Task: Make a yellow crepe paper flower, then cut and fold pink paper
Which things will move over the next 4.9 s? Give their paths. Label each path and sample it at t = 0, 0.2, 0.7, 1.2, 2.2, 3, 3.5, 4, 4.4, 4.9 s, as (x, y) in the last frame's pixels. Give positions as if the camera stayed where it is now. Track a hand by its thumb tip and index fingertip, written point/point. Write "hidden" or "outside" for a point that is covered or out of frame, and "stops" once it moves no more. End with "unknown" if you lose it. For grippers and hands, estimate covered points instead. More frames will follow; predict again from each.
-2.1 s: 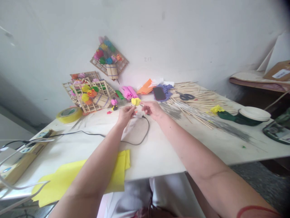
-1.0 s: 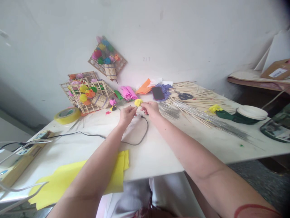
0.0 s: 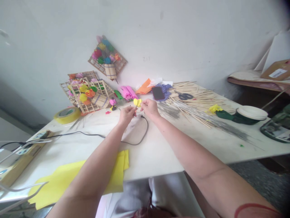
left hand: (137, 107)/(138, 111) (137, 107)/(137, 112) (136, 107)/(136, 113) (137, 107)/(137, 112) (135, 107)/(136, 112) (138, 109)/(138, 114) (137, 109)/(138, 113) (133, 105)/(134, 109) (134, 106)/(134, 105) (138, 111)/(137, 113)

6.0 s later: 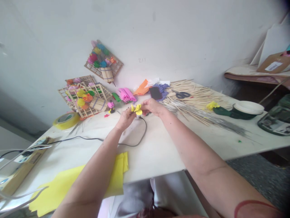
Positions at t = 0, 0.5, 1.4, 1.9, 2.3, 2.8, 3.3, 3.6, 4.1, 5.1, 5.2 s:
yellow crepe paper flower on a stem: (137, 109) (139, 110) (139, 109) (138, 109) (136, 108) (134, 106) (131, 106) (132, 105) (134, 108) (136, 113) (136, 114)
left hand: (135, 114)/(136, 113) (137, 114)/(138, 115) (137, 115)/(138, 114) (133, 113)/(135, 116) (131, 112)/(134, 112) (130, 111)/(132, 112) (128, 110)/(129, 111) (129, 110)/(130, 109) (130, 109)/(131, 108) (131, 114)/(134, 113) (131, 114)/(133, 114)
right hand: (137, 108)/(139, 109) (140, 108)/(140, 109) (140, 107)/(139, 108) (140, 101)/(141, 106) (142, 101)/(145, 103) (139, 103)/(142, 105) (140, 102)/(140, 105) (139, 102)/(139, 105) (139, 103)/(139, 104) (138, 110)/(138, 112) (138, 112)/(138, 114)

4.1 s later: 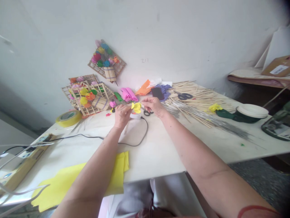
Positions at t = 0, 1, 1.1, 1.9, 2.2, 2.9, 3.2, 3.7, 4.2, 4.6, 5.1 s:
yellow crepe paper flower on a stem: (136, 108) (137, 113) (138, 114) (137, 116) (137, 117) (136, 115) (137, 112) (139, 114) stops
left hand: (132, 109)/(133, 108) (133, 113)/(135, 113) (133, 114)/(135, 114) (133, 116)/(134, 117) (134, 116)/(135, 117) (132, 114)/(134, 115) (132, 113)/(134, 113) (134, 114)/(136, 115) (134, 113)/(137, 113) (135, 113)/(137, 114) (136, 115)/(137, 116)
right hand: (141, 103)/(142, 104) (140, 110)/(140, 112) (140, 111)/(140, 114) (139, 114)/(138, 116) (139, 115)/(138, 117) (140, 112)/(139, 115) (141, 110)/(141, 113) (141, 113)/(141, 115) (141, 111)/(144, 115) (141, 111)/(142, 113) (141, 111)/(142, 113)

